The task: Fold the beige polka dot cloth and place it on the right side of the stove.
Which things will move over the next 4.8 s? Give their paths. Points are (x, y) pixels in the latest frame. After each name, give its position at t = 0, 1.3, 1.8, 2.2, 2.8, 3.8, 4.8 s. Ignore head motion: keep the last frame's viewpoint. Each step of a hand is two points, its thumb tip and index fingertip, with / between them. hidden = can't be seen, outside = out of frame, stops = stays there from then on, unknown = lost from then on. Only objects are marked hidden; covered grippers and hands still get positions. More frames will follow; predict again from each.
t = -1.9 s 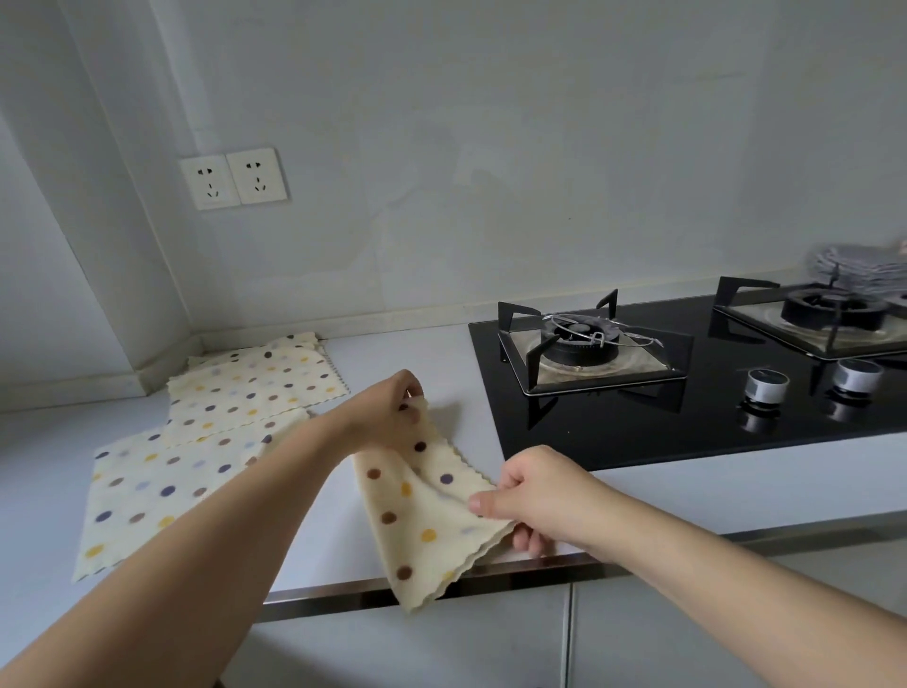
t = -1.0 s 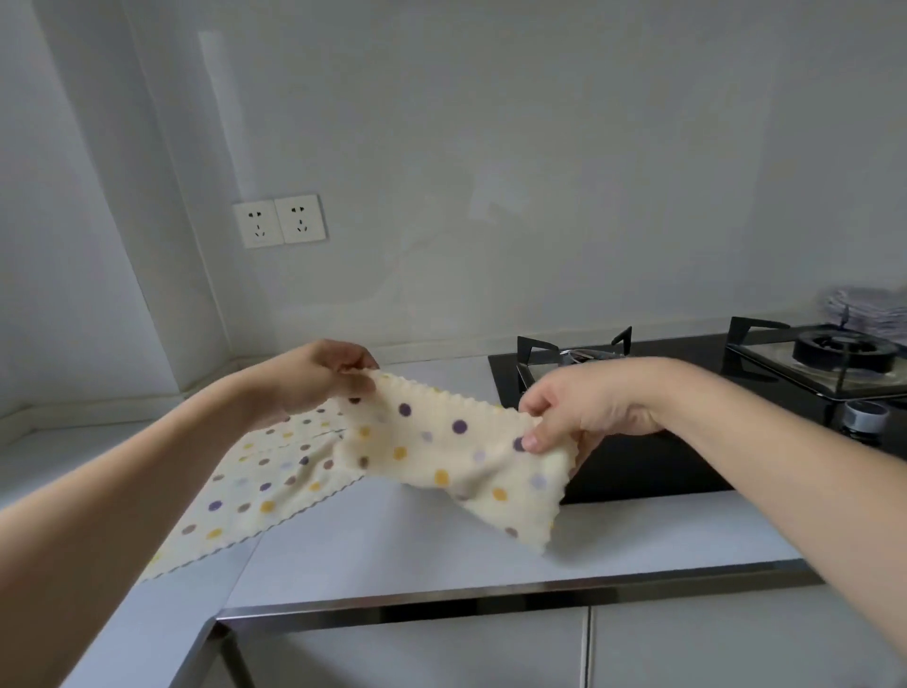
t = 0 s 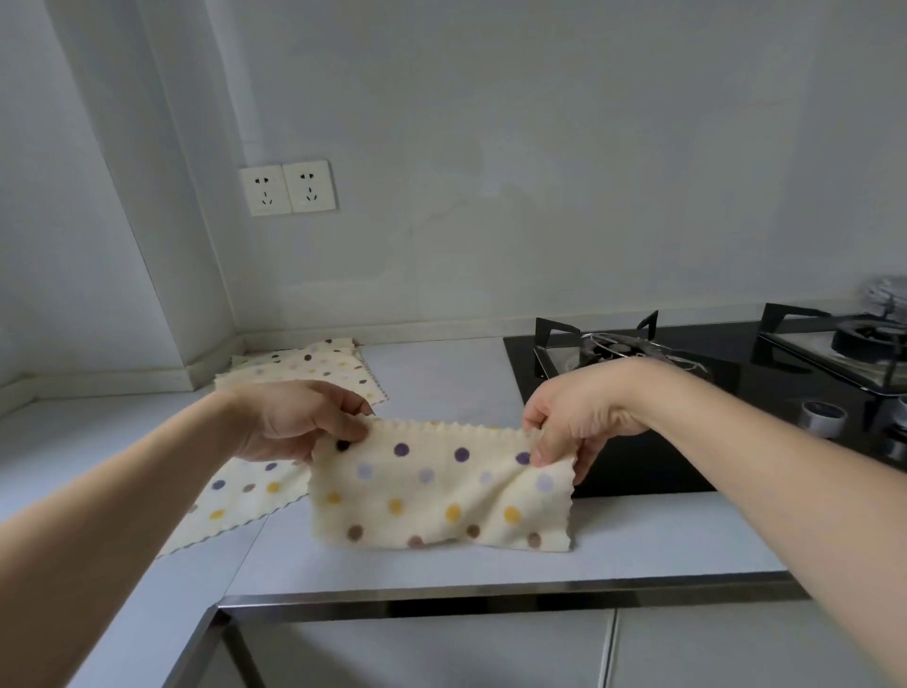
beige polka dot cloth: (442, 487) (435, 501) (446, 500) (420, 498) (450, 487) (494, 502) (490, 517)
left hand: (364, 445)/(372, 441) (422, 529)/(415, 483) (443, 551)/(419, 480) (344, 534)/(382, 487) (316, 502)/(339, 467) (533, 454)/(542, 455) (530, 456)/(522, 453)
right hand: (538, 467)/(529, 459) (455, 482)/(443, 457) (462, 546)/(459, 458) (455, 516)/(456, 457) (368, 523)/(377, 516) (540, 491)/(539, 520) (525, 510)/(541, 485)

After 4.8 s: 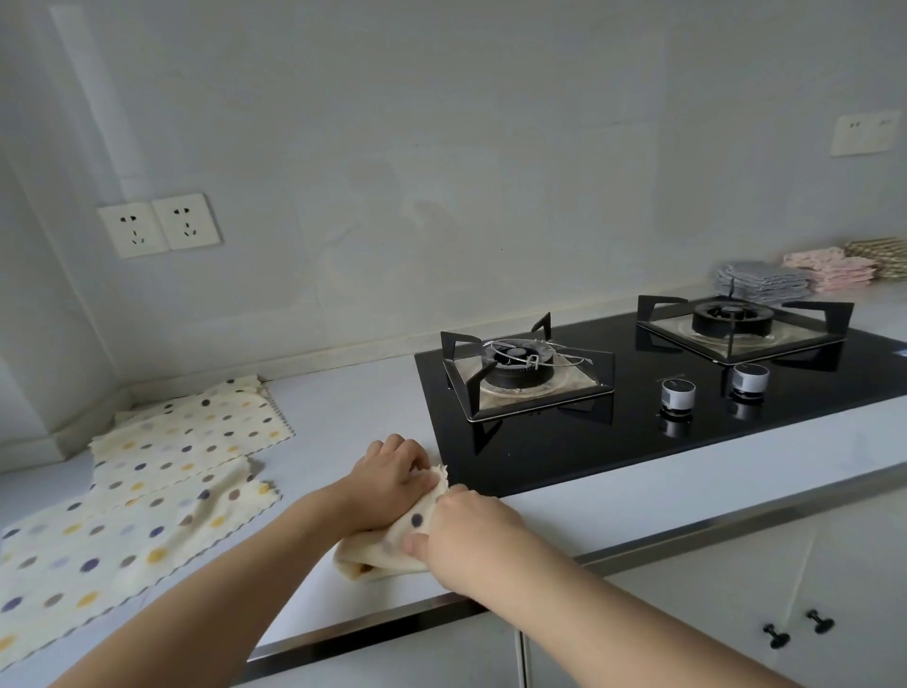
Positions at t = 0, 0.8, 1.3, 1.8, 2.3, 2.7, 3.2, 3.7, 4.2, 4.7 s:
beige polka dot cloth: (397, 539) (374, 506) (378, 530) (377, 511) (370, 524) (377, 522) (420, 415) (463, 305) (613, 234) (781, 211)
left hand: (433, 469)/(427, 467) (388, 421)/(383, 427) (349, 545)/(338, 518) (335, 537)/(325, 517) (329, 524)/(352, 521) (282, 488)/(313, 460) (392, 384)/(405, 376) (431, 249)/(440, 249) (593, 166)/(592, 179) (778, 148)/(776, 150)
right hand: (426, 525)/(444, 496) (405, 442)/(408, 465) (413, 508)/(411, 484) (415, 493)/(421, 475) (416, 494)/(420, 471) (392, 450)/(405, 459) (440, 382)/(447, 383) (465, 243)/(472, 245) (650, 159)/(650, 163) (834, 140)/(827, 141)

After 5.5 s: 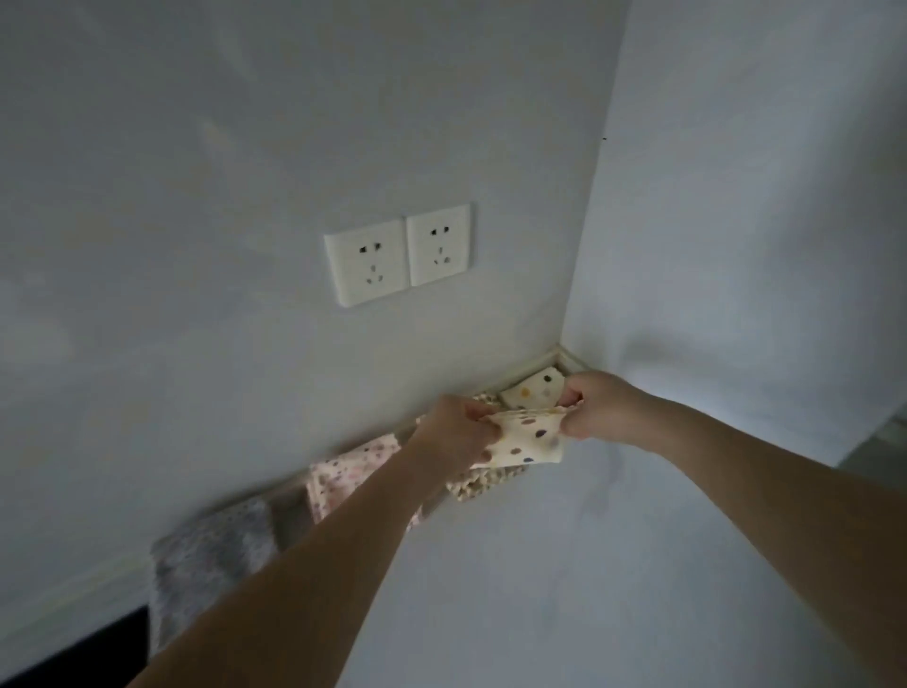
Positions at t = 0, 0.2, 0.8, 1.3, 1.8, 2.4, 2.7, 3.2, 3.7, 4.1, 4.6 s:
beige polka dot cloth: (522, 437) (560, 375) (540, 399) (553, 400) (558, 395) (558, 395) (558, 395) hidden hidden hidden hidden
left hand: (500, 435)/(511, 417) (534, 379)/(549, 366) (549, 405)/(542, 403) (537, 384)/(537, 373) (417, 416)/(415, 385) outside unknown
right hand: (569, 427)/(561, 416) (594, 373)/(585, 366) (582, 409)/(571, 399) (576, 386)/(564, 358) (497, 428)/(486, 386) outside unknown

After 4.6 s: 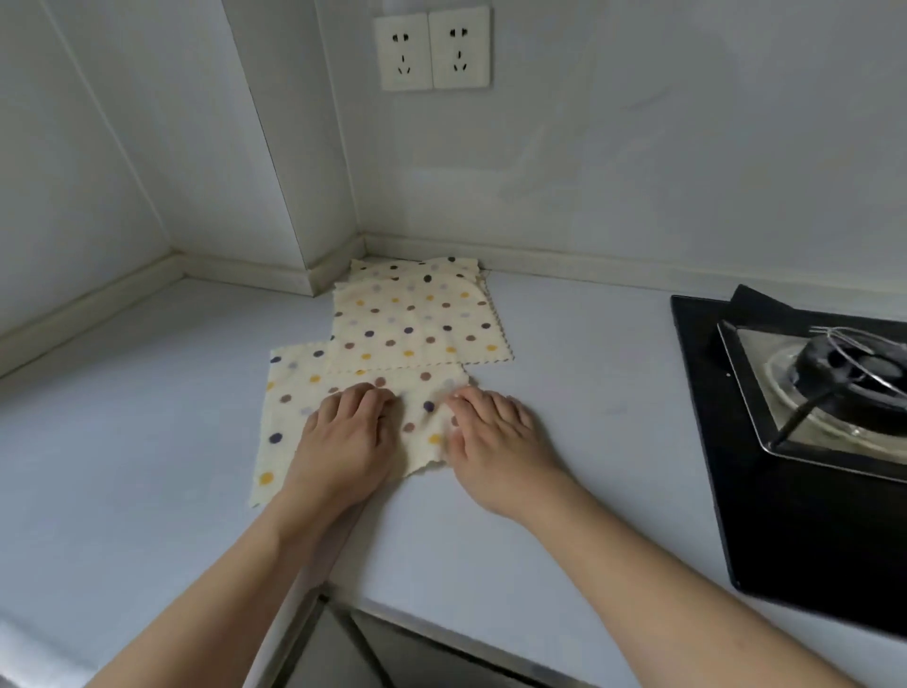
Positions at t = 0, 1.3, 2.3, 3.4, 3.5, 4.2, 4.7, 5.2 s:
beige polka dot cloth: (354, 411) (351, 370) (465, 545) (482, 467) (481, 474) (477, 491) (478, 480) (510, 537)
left hand: (386, 415)/(390, 396) (190, 317)/(186, 339) (366, 411)/(369, 423) (371, 483)/(396, 481) (361, 505)/(383, 500) (372, 534)/(382, 526) (374, 479)/(374, 488) (404, 443)/(412, 451)
right hand: (455, 428)/(452, 406) (477, 314)/(459, 333) (576, 385)/(603, 433) (612, 451)/(593, 440) (608, 469)/(593, 457) (569, 520)/(559, 506) (531, 542)/(527, 519) (616, 459)/(639, 466)

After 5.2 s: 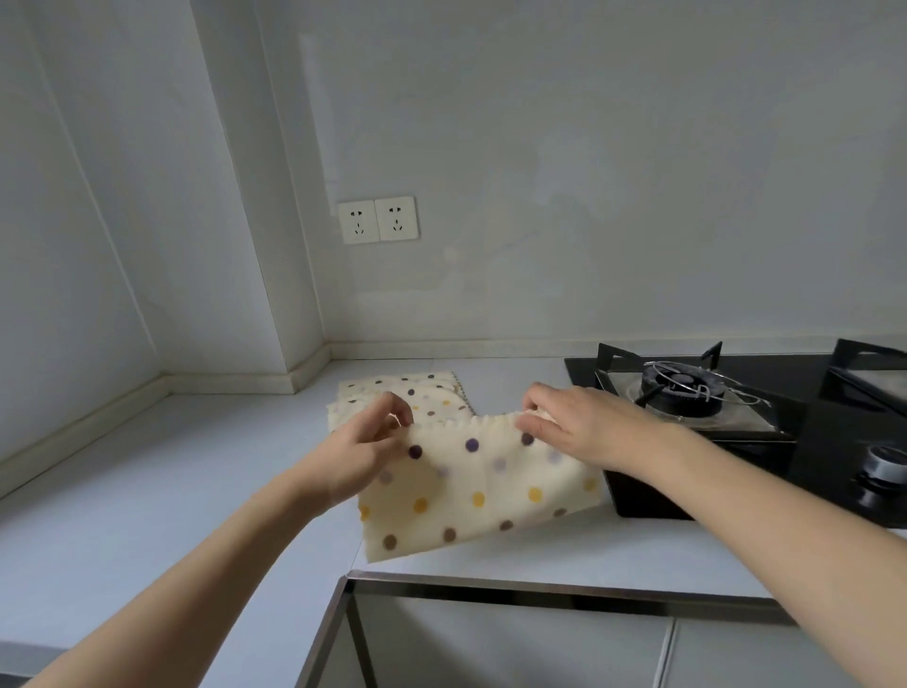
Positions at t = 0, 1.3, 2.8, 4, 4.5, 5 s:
beige polka dot cloth: (475, 485) (466, 465) (486, 465) (480, 499) (480, 496) (486, 491)
left hand: (404, 436)/(411, 433) (415, 460)/(397, 474) (424, 411)/(406, 444) (481, 516)/(462, 484) (489, 531)/(461, 478) (487, 531)/(460, 478)
right hand: (520, 416)/(534, 423) (518, 390)/(518, 399) (541, 376)/(543, 388) (498, 471)/(512, 442) (511, 464)/(510, 429) (532, 478)/(530, 458)

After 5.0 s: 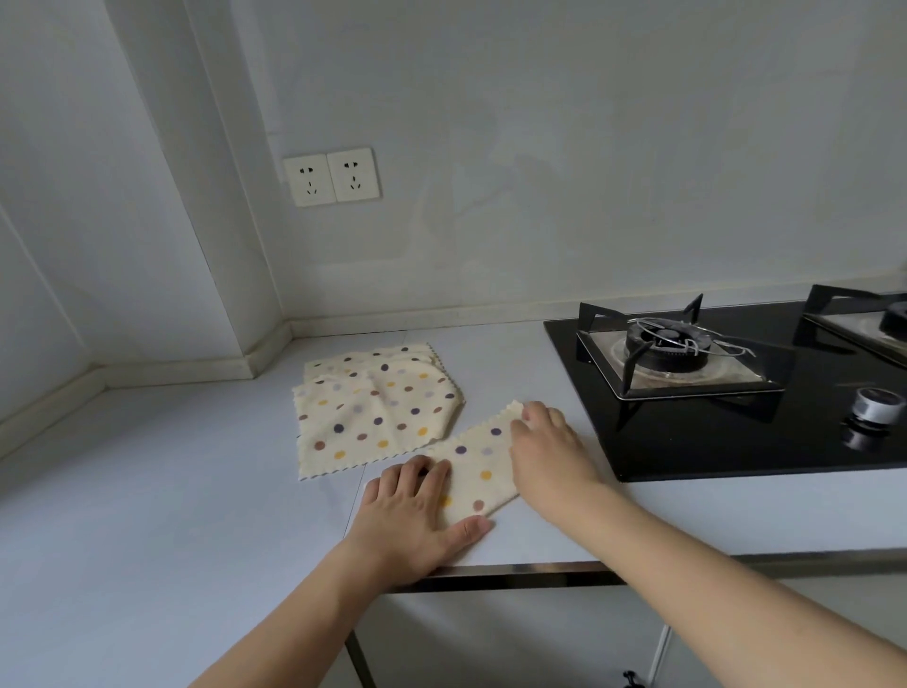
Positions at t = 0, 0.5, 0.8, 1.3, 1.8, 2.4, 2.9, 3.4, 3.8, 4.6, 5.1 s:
beige polka dot cloth: (478, 468) (485, 470) (469, 466) (451, 484) (472, 479) (491, 457) (480, 449) (481, 459) (480, 467) (524, 403) (619, 207)
left hand: (484, 513)/(448, 457) (478, 532)/(451, 463) (354, 529)/(404, 483) (382, 585)/(402, 517) (426, 452)/(427, 465) (465, 409)/(458, 422) (458, 443)/(458, 433) (473, 419)/(478, 407) (480, 427)/(493, 421) (494, 364)/(490, 370) (590, 163)/(595, 175)
right hand: (525, 450)/(521, 429) (550, 462)/(560, 444) (412, 557)/(424, 520) (433, 538)/(459, 535) (495, 461)/(511, 476) (521, 418)/(532, 425) (493, 458)/(508, 460) (499, 434)/(510, 428) (519, 444)/(519, 421) (549, 380)/(563, 371) (669, 181)/(652, 184)

